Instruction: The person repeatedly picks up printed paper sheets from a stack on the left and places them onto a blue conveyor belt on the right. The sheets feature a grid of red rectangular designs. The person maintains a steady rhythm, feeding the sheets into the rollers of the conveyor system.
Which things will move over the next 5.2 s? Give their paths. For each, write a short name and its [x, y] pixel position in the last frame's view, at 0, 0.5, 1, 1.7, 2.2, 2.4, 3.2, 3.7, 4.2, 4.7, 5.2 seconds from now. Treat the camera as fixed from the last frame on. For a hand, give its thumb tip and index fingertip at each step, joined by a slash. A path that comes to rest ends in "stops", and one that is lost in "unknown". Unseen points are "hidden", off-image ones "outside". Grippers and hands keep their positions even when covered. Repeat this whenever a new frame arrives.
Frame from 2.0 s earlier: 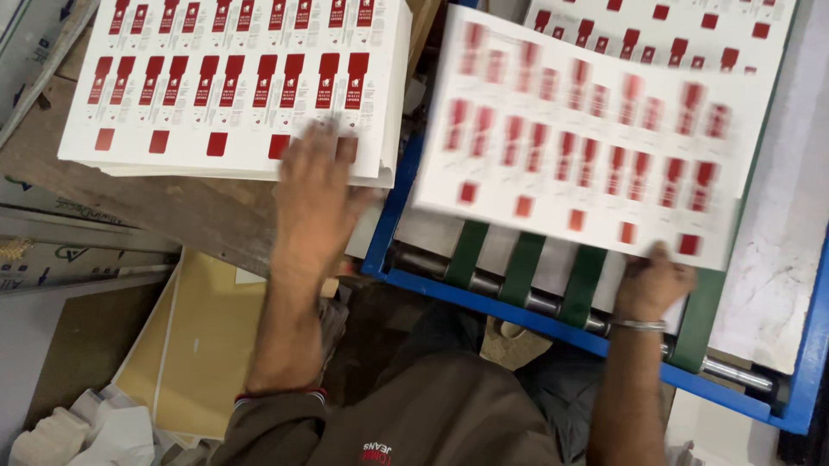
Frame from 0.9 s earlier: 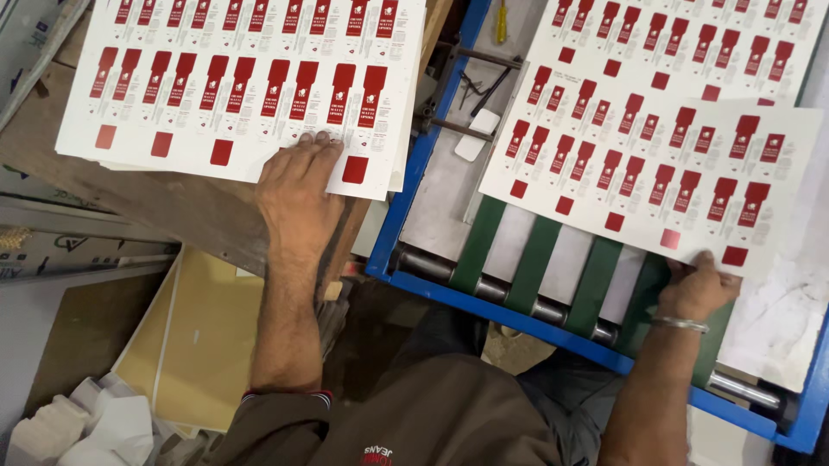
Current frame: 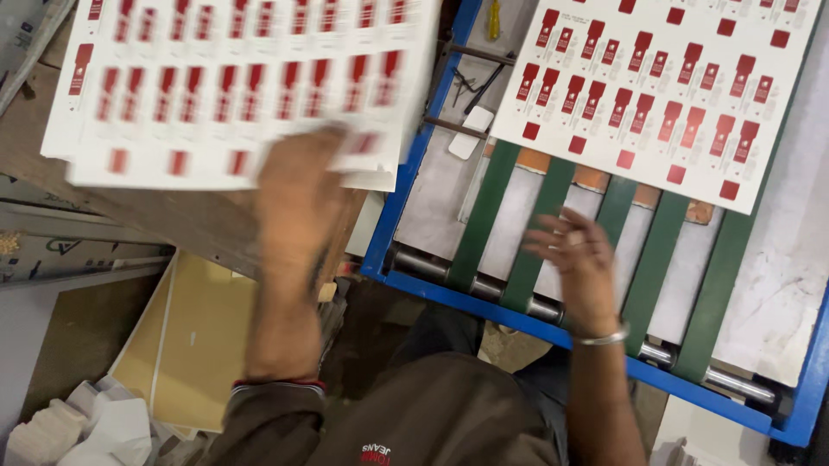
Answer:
white sheet with red printed designs: [246, 65] [577, 112] [624, 165] [641, 12] [641, 12] [641, 12] [641, 12] [641, 12] [641, 12] hidden hidden
white sheet with red printed designs: hidden hidden hidden hidden [383, 145] [562, 134] [631, 168] [643, 135] [662, 25] stops
white sheet with red printed designs: hidden [217, 47] [225, 63] [219, 67] [342, 119] [264, 101] [261, 95] [254, 96] [252, 93] [469, 95] [622, 147]
white sheet with red printed designs: hidden hidden hidden hidden [89, 73] [89, 73] [89, 73] [89, 73] [89, 73] [89, 73] [218, 40]
left hand: [342, 173]/[348, 131] [365, 178]/[335, 123] [322, 171]/[321, 137] [303, 149]/[301, 131] [393, 216]/[424, 179] [307, 190]/[322, 140] [346, 174]/[334, 133] [352, 181]/[333, 139] [323, 186]/[321, 138] [449, 215]/[422, 146] [331, 159]/[322, 130]
right hand: [573, 233]/[563, 213] [669, 211]/[696, 196] [706, 258]/[721, 243] [641, 238]/[638, 231] [500, 213]/[515, 181] [647, 221]/[671, 199] [698, 260]/[714, 243] [713, 223]/[724, 207] [701, 211]/[687, 206] [562, 207]/[572, 186] [675, 250]/[688, 234]

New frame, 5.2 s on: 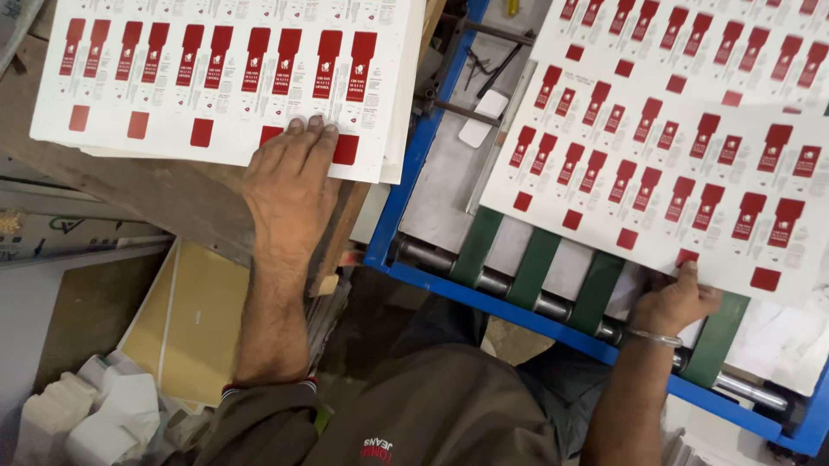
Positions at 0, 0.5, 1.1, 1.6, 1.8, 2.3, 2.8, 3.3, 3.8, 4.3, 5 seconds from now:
white sheet with red printed designs: [661, 175] [641, 158] [713, 22] [713, 22] [713, 22] [713, 22] [713, 22] [713, 22] hidden hidden hidden
white sheet with red printed designs: [218, 45] [212, 52] [227, 48] [332, 82] [431, 114] [664, 162] [657, 137] [696, 85] stops
white sheet with red printed designs: hidden hidden hidden [102, 39] [102, 39] [225, 38] [226, 49] [224, 52] [429, 88] [670, 173] [690, 114]
white sheet with red printed designs: hidden hidden hidden hidden hidden hidden hidden hidden [173, 35] [215, 42] [223, 54]
left hand: [337, 159]/[329, 129] [338, 162]/[331, 133] [345, 185]/[334, 139] [437, 212]/[448, 185] [499, 264]/[494, 210] [335, 162]/[331, 121] [327, 168]/[332, 129] [332, 182]/[324, 135] [516, 263]/[517, 202] [334, 164]/[343, 131] [325, 184]/[316, 138]
right hand: [690, 261]/[704, 245] [680, 234]/[674, 222] [670, 208]/[658, 204] [541, 245]/[527, 206] [558, 220]/[558, 195] [744, 265]/[755, 255] [750, 239]/[749, 223] [695, 228]/[679, 221] [537, 222]/[531, 197] [718, 268]/[733, 258] [695, 254]/[686, 250]

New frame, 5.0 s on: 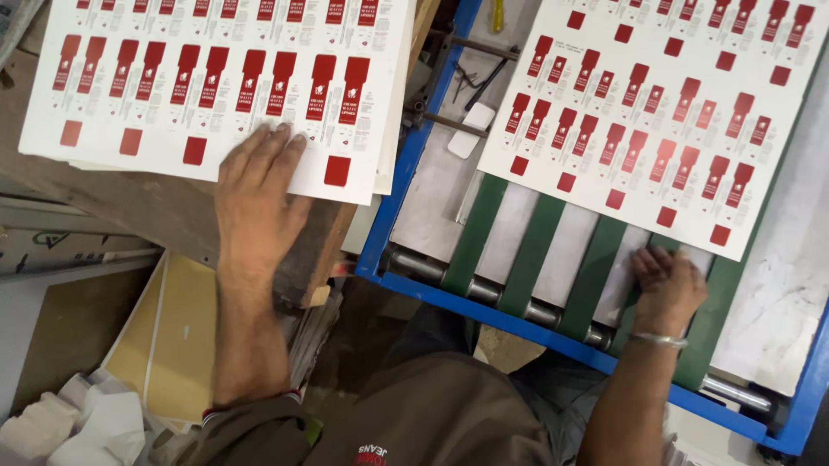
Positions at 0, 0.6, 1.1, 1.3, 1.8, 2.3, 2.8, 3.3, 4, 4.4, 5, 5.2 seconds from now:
white sheet with red printed designs: hidden hidden [412, 129] [592, 109] [643, 155] [672, 23] stops
white sheet with red printed designs: [210, 58] [373, 108] [367, 94] [241, 58] [238, 45] [244, 50] [309, 76] [619, 126] [624, 152] [640, 125] [660, 57] [658, 32]
white sheet with red printed designs: hidden hidden hidden hidden hidden hidden [78, 44] [78, 44] [201, 46] [205, 45] [206, 21] [211, 7]
left hand: [314, 187]/[305, 142] [465, 233]/[473, 197] [429, 233]/[458, 194] [296, 149]/[316, 113] [326, 166]/[331, 126] [331, 166]/[332, 129] [397, 198]/[406, 157] [359, 172]/[332, 115] [337, 169]/[327, 134] [331, 187]/[325, 133] stops
right hand: [684, 253]/[675, 249] [508, 261]/[484, 209] [507, 214]/[514, 195] [643, 213]/[668, 194] [698, 239]/[713, 220] [704, 239]/[696, 237] [545, 235]/[543, 203] [694, 230]/[717, 212] [697, 239]/[703, 226] [698, 228]/[697, 221] [729, 184]/[730, 173] [721, 168]/[723, 163]

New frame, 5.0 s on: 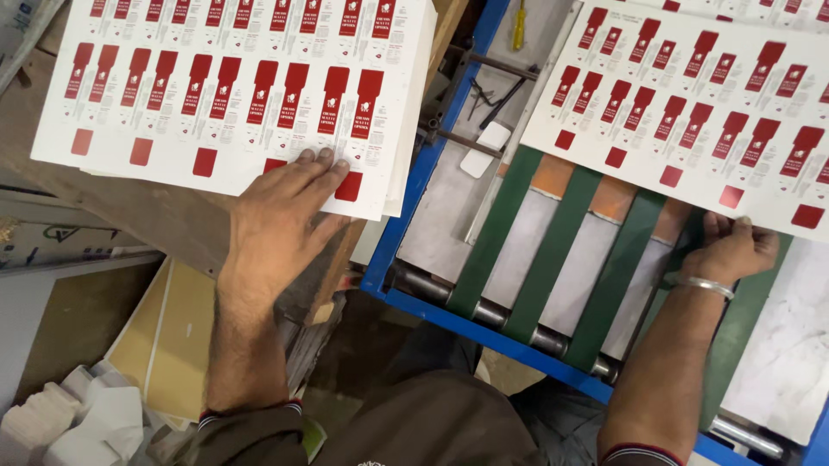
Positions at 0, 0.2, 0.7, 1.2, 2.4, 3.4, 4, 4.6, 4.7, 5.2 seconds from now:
white sheet with red printed designs: [693, 114] [691, 82] [741, 26] [741, 26] [741, 26] hidden hidden hidden hidden hidden
white sheet with red printed designs: [223, 71] [229, 57] [239, 52] [480, 109] [711, 56] [711, 56] [711, 56] hidden hidden hidden
white sheet with red printed designs: hidden hidden hidden [214, 63] [242, 75] [660, 174] [722, 78] stops
white sheet with red printed designs: hidden hidden hidden hidden hidden [231, 66] [230, 68] [403, 140] [459, 156] [664, 184]
white sheet with red printed designs: hidden hidden hidden hidden hidden hidden hidden [204, 77] [204, 77] [258, 73]
left hand: [344, 217]/[341, 166] [344, 215]/[342, 163] [322, 208]/[317, 159] [482, 271]/[474, 207] [330, 192]/[341, 160] [348, 196]/[343, 157] [303, 184]/[293, 143] [465, 273]/[473, 227] [480, 292]/[475, 234] [332, 187]/[335, 154]
right hand: [750, 218]/[752, 206] [742, 200]/[744, 194] [735, 187]/[728, 185] [586, 198]/[589, 186] [723, 238]/[709, 233] [738, 280]/[753, 261] [725, 280]/[714, 274] [517, 251]/[513, 216] [566, 236]/[579, 209] [713, 275]/[734, 259]

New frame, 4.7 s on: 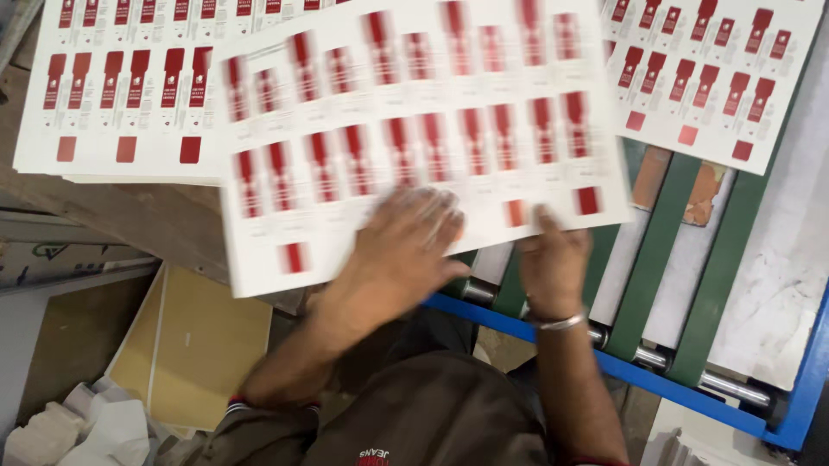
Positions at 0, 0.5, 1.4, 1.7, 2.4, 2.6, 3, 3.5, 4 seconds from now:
white sheet with red printed designs: [414, 129] [627, 153] [654, 38] [654, 38] [654, 38] [654, 38] [654, 38] [654, 38] hidden
white sheet with red printed designs: [162, 54] [206, 56] [205, 70] [372, 141] [608, 192] [606, 183] stops
white sheet with red printed designs: hidden hidden hidden [130, 61] [192, 55] [189, 61] [180, 68] [397, 148] [643, 205]
white sheet with red printed designs: hidden hidden hidden hidden hidden hidden hidden [115, 86] [199, 63]
left hand: [458, 274]/[450, 216] [305, 179]/[304, 145] [293, 171]/[302, 143] [479, 264]/[495, 229] [302, 160]/[287, 127] [295, 169]/[292, 140] [294, 186]/[291, 143] [480, 283]/[477, 232] [317, 156]/[302, 120]
right hand: [543, 215]/[554, 188] [690, 246]/[709, 229] [664, 239]/[652, 232] [513, 246]/[505, 218] [688, 263]/[715, 243] [693, 241]/[706, 224] [678, 261]/[678, 258] [550, 234]/[554, 208] [709, 293]/[727, 284]

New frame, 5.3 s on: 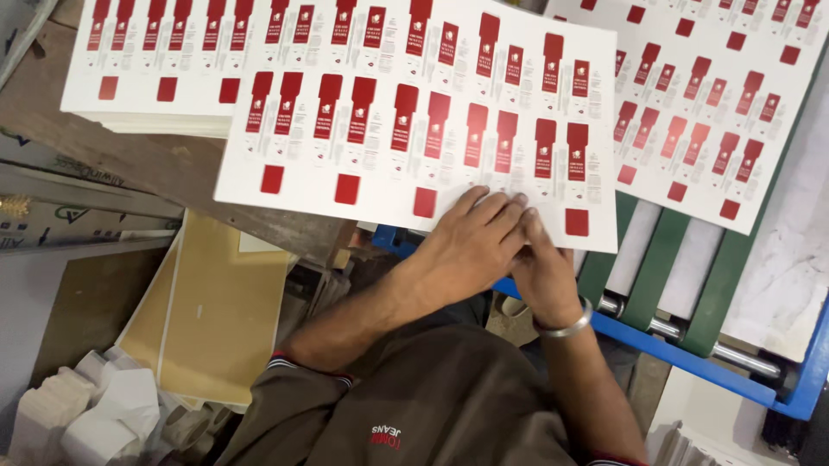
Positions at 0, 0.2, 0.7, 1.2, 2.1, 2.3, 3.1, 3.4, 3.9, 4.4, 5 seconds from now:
white sheet with red printed designs: [417, 104] [520, 117] [645, 199] [632, 170] [651, 18] stops
white sheet with red printed designs: [181, 26] [181, 26] [251, 17] [246, 17] [466, 107] [609, 141] [637, 195] [636, 174] [643, 144] [647, 117] [691, 90]
white sheet with red printed designs: hidden hidden hidden hidden [181, 47] [181, 47] [243, 24] [233, 22] [225, 17] [217, 23] [405, 84]
left hand: [509, 245]/[522, 202] [450, 201]/[440, 137] [338, 114]/[336, 87] [332, 116]/[332, 87] [488, 242]/[488, 184] [399, 140]/[367, 90] [338, 115]/[337, 82] [329, 112]/[333, 86] [327, 118]/[330, 93] [324, 131]/[328, 102] [492, 247]/[499, 197]
right hand: [533, 220]/[529, 192] [613, 215]/[642, 188] [689, 284]/[718, 284] [700, 251]/[699, 236] [574, 223]/[597, 193] [679, 242]/[706, 217] [687, 280]/[706, 267] [696, 260]/[690, 245] [683, 247]/[719, 240] [628, 186]/[668, 164] [539, 201]/[544, 170]

